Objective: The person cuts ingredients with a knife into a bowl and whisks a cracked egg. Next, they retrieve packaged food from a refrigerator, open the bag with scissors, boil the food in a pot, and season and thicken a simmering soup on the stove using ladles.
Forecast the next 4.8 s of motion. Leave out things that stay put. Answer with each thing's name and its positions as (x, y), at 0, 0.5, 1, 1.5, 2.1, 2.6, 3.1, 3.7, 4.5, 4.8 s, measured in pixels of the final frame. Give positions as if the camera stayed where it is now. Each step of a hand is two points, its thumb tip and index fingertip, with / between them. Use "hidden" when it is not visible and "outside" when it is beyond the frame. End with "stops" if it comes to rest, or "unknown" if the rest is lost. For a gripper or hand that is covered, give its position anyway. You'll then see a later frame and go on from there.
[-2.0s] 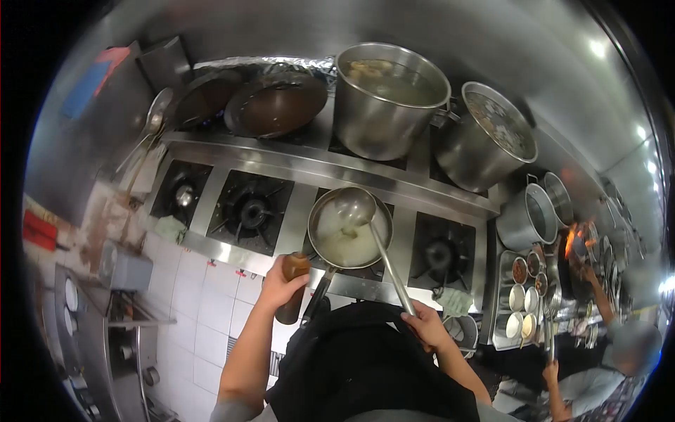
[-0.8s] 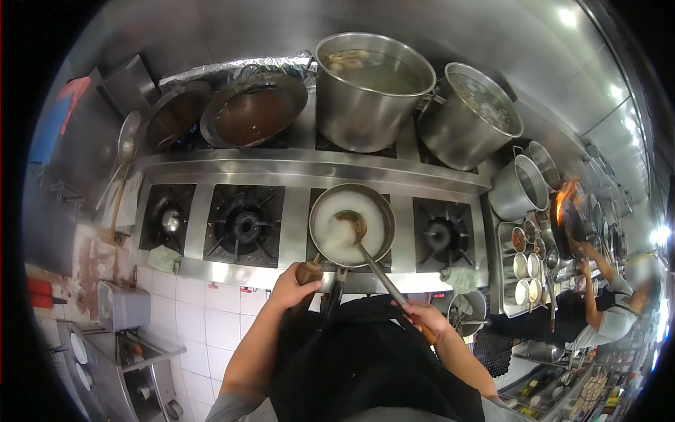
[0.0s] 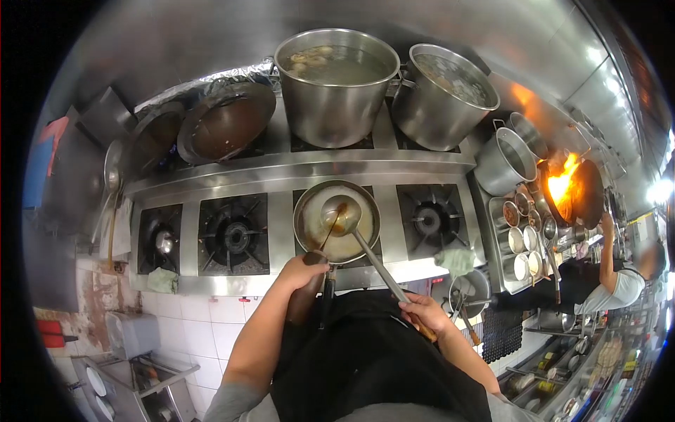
brown sauce squeeze bottle: (306, 286) (309, 278) (300, 279) (302, 280) (307, 281) (305, 287) (297, 296) outside outside hidden
long steel ladle with wooden grip: (374, 261) (385, 243) (373, 252) (379, 253) (375, 260) (378, 263) (383, 238) (396, 244) (365, 277) (380, 258)
left hand: (324, 266)/(315, 259) (326, 274)/(309, 256) (313, 284)/(300, 267) (316, 277)/(304, 261) (328, 261)/(318, 254) (327, 268)/(312, 260) (312, 301)/(290, 282) outside outside unknown
right hand: (401, 302)/(394, 297) (399, 291)/(400, 287) (395, 299)/(392, 293) (406, 300)/(402, 300) (407, 308)/(399, 302) (407, 306)/(404, 306) (408, 285)/(408, 276) (411, 259)/(411, 257) (379, 270)/(378, 279) unknown

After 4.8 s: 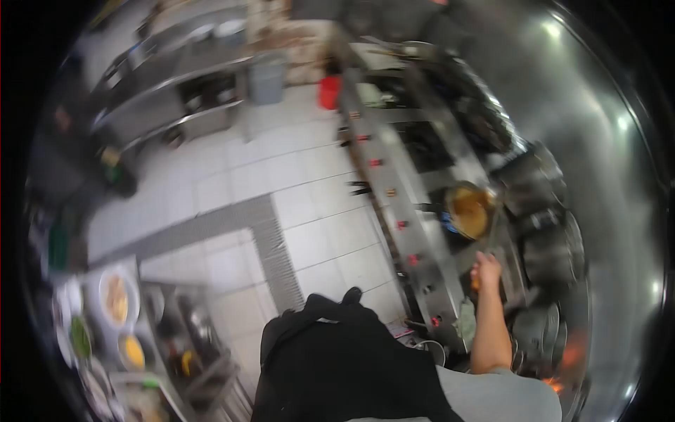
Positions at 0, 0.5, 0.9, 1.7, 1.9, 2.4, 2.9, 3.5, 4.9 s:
long steel ladle with wooden grip: (477, 233) (494, 240) (572, 198) (564, 209) (582, 263) (549, 336) (557, 332) (512, 364) outside

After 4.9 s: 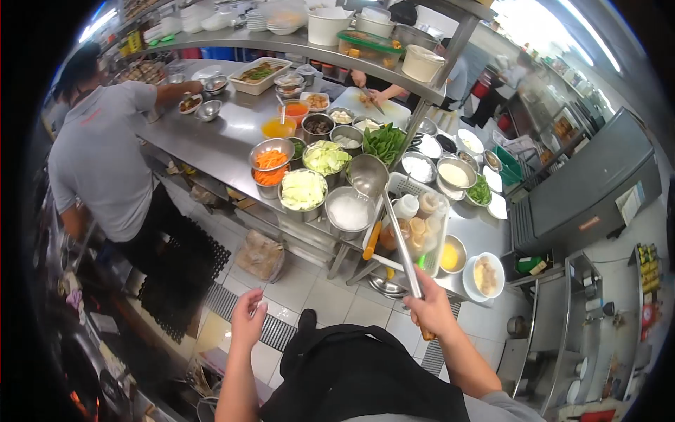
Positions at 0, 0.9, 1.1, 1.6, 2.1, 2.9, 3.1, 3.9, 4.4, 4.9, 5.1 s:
long steel ladle with wooden grip: (398, 234) (378, 249) (381, 249) (380, 250) (377, 250) (376, 250) (376, 249) (375, 250) (376, 253) (382, 248) (377, 259)
steel bowl of white starch slurry: (349, 209) (349, 206) (349, 208) (348, 209) (349, 208) (349, 208) (349, 206) (348, 207) (349, 207) (345, 216) (335, 227)
left hand: (265, 304)/(260, 290) (336, 220)/(339, 233) (332, 218)/(333, 231) (328, 214)/(329, 226) (334, 218)/(336, 230) (335, 219)/(338, 230) (330, 213)/(332, 225) (336, 219)/(333, 225) (336, 219)/(331, 225) (328, 232)/(325, 237) (320, 244)/(319, 249)
right hand: (406, 299)/(413, 267) (395, 317)/(404, 283) (395, 315)/(406, 281) (399, 317)/(407, 283) (399, 320)/(405, 285) (403, 318)/(406, 282) (402, 319)/(408, 284) (392, 311)/(398, 277) (390, 319)/(397, 286) (403, 316)/(410, 283) (410, 317)/(408, 286)

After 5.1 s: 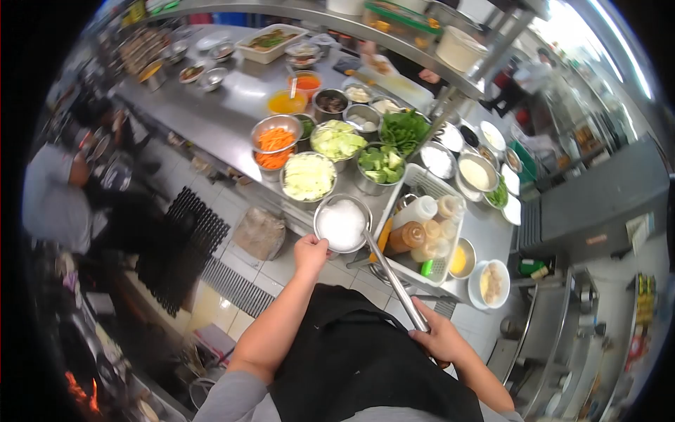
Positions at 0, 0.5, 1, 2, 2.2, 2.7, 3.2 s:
long steel ladle with wooden grip: (386, 266) (353, 331) outside outside outside outside outside
steel bowl of white starch slurry: (343, 224) (288, 305) outside outside outside outside outside
left hand: (324, 238)/(323, 244) (287, 328)/(291, 334) outside outside outside outside outside
right hand: (414, 333)/(416, 298) (415, 352)/(390, 326) outside outside outside outside outside

